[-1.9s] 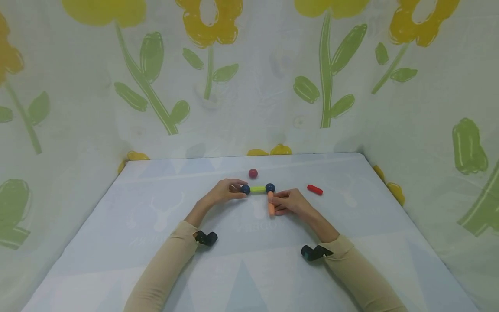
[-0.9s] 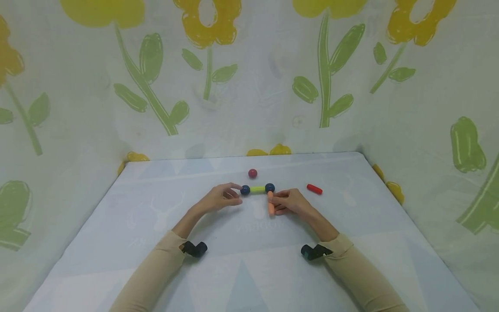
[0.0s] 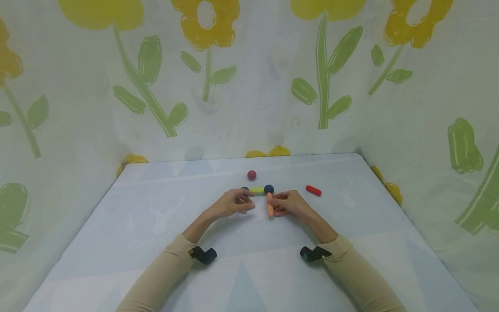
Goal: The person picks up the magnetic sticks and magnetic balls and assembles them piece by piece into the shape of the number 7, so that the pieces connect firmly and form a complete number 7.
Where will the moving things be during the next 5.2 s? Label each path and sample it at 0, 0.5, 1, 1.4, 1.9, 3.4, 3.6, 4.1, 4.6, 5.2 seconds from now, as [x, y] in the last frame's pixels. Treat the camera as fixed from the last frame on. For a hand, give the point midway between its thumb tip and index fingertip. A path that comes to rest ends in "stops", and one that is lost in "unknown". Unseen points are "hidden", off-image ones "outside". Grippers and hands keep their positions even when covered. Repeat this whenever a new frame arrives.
left hand: [253, 203] [261, 203] [265, 202] [268, 202] stops
right hand: [268, 200] [268, 200] [268, 200] [268, 200] [268, 200] [310, 187] [312, 188] [310, 189] stops

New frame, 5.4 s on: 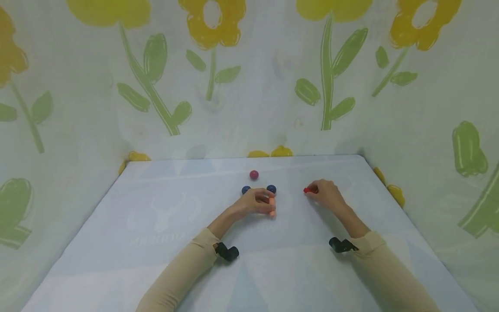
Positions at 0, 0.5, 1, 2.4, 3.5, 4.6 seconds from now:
red magnetic stick: [309, 190] [303, 193] [298, 197] [280, 224] [273, 226] [272, 225]
right hand: [307, 193] [301, 196] [296, 200] [276, 220] [270, 221] [270, 218]

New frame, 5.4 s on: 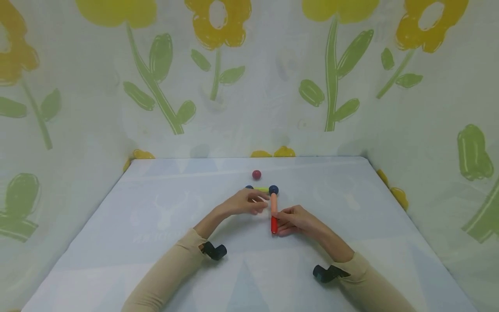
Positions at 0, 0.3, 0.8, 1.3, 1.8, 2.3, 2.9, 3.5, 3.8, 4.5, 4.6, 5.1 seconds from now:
red magnetic ball: [257, 175] [257, 175] [257, 175] [257, 175] [257, 174] [257, 175] [257, 174] [257, 174] [258, 179] [258, 194] [258, 198] [258, 209]
left hand: [267, 203] [255, 188] [250, 176] [254, 174] [257, 175] [257, 175] [257, 175] [256, 175] [257, 180] [258, 197] [258, 200] [257, 211]

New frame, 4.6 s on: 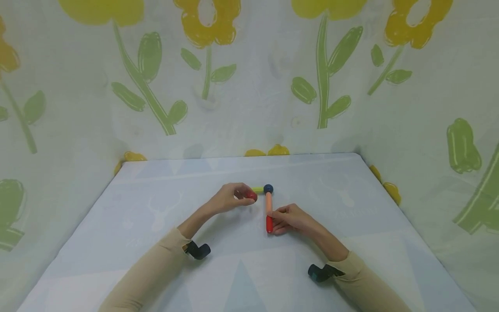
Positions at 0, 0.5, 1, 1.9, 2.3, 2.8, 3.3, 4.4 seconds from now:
red magnetic ball: [253, 197] [253, 208] [254, 219] [262, 238] [266, 238] stops
left hand: [253, 199] [252, 210] [253, 221] [261, 240] [267, 241] [269, 241] [269, 241] [263, 238]

